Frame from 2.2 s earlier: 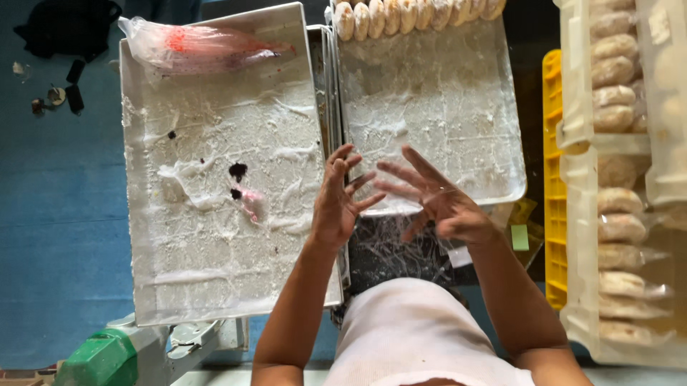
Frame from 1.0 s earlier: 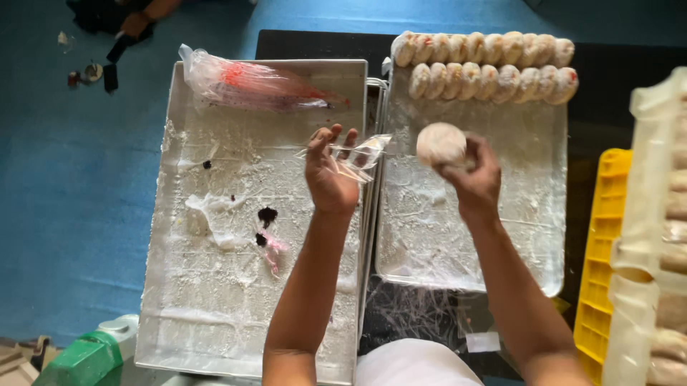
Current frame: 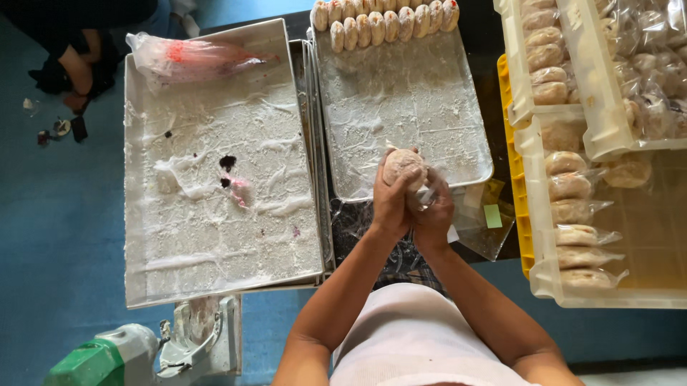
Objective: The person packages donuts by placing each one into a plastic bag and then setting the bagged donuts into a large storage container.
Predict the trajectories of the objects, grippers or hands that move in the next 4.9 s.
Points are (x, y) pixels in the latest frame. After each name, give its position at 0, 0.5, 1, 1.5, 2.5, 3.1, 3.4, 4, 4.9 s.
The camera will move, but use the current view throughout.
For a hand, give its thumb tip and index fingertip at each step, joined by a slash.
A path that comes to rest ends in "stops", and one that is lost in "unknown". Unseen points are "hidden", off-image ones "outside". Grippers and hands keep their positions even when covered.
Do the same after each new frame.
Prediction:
sugar-coated donut: (404, 169) (380, 172) (405, 211) (402, 213) (380, 228) (379, 222) (346, 211) (463, 213) (639, 238)
small clear plastic bag: (410, 178) (388, 179) (407, 207) (405, 206) (383, 223) (386, 215) (352, 212) (461, 214) (628, 238)
left hand: (409, 164)/(390, 142) (393, 189)/(403, 165) (346, 201)/(386, 168) (411, 212)/(390, 173) (391, 229)/(381, 204) (384, 219)/(375, 196) (340, 198)/(325, 174) (456, 182)/(473, 167) (559, 208)/(572, 183)
right hand: (398, 188)/(421, 168) (414, 208)/(427, 197) (427, 202)/(423, 203) (430, 182)/(429, 182) (382, 190)/(379, 190) (406, 174)/(405, 174) (421, 174)/(423, 175) (519, 186)/(514, 188) outside

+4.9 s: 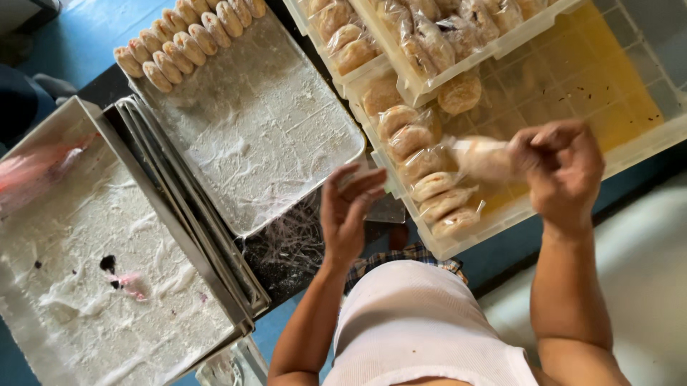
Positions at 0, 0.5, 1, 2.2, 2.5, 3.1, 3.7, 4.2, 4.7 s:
sugar-coated donut: (485, 160) (504, 157) stops
sugar-coated donut: (157, 77) (157, 77) (157, 77) (157, 77) (157, 77) (157, 77) (157, 77) (148, 93) (202, 171)
small clear plastic bag: (483, 159) (507, 155) stops
small clear plastic bag: hidden hidden hidden (242, 258) (245, 250) (196, 220) (65, 170) (35, 168) (73, 187)
left hand: (366, 194)/(359, 169) (349, 187)/(337, 181) (333, 168)/(334, 162) (220, 225)/(218, 224) (213, 216)/(213, 218) (207, 201)/(205, 184) (51, 169)/(45, 179) (5, 178)/(5, 183) (39, 187)/(43, 185)
right hand: (513, 146)/(539, 143) (524, 128)/(530, 142) (455, 195)/(464, 193) (243, 234)/(243, 218) (238, 230)/(236, 222) (226, 199)/(171, 199) (95, 183)/(60, 166) (146, 100)/(128, 83) (171, 170)/(168, 157)

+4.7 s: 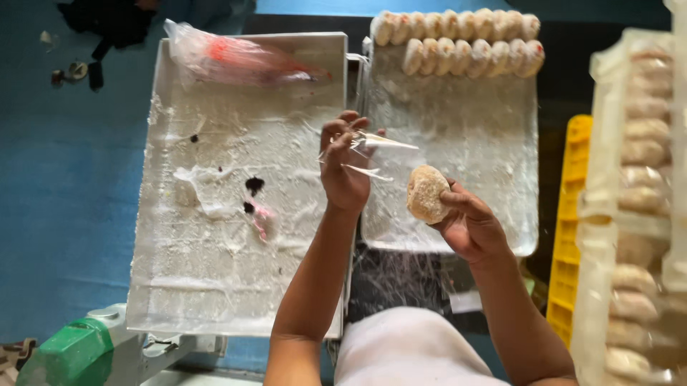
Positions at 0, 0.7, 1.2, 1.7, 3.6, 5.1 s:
sugar-coated donut: (427, 194) (459, 274) (441, 290) (413, 284) (410, 345) outside
small clear plastic bag: (370, 155) (463, 299) (453, 333) (428, 326) (414, 328) outside
left hand: (348, 137)/(346, 133) (465, 298)/(458, 254) (437, 290)/(434, 258) (418, 291)/(431, 289) (406, 342)/(392, 292) outside
right hand: (442, 194)/(434, 174) (474, 299)/(477, 275) (445, 308)/(453, 281) (449, 322)/(466, 294) (444, 292)/(447, 271) outside

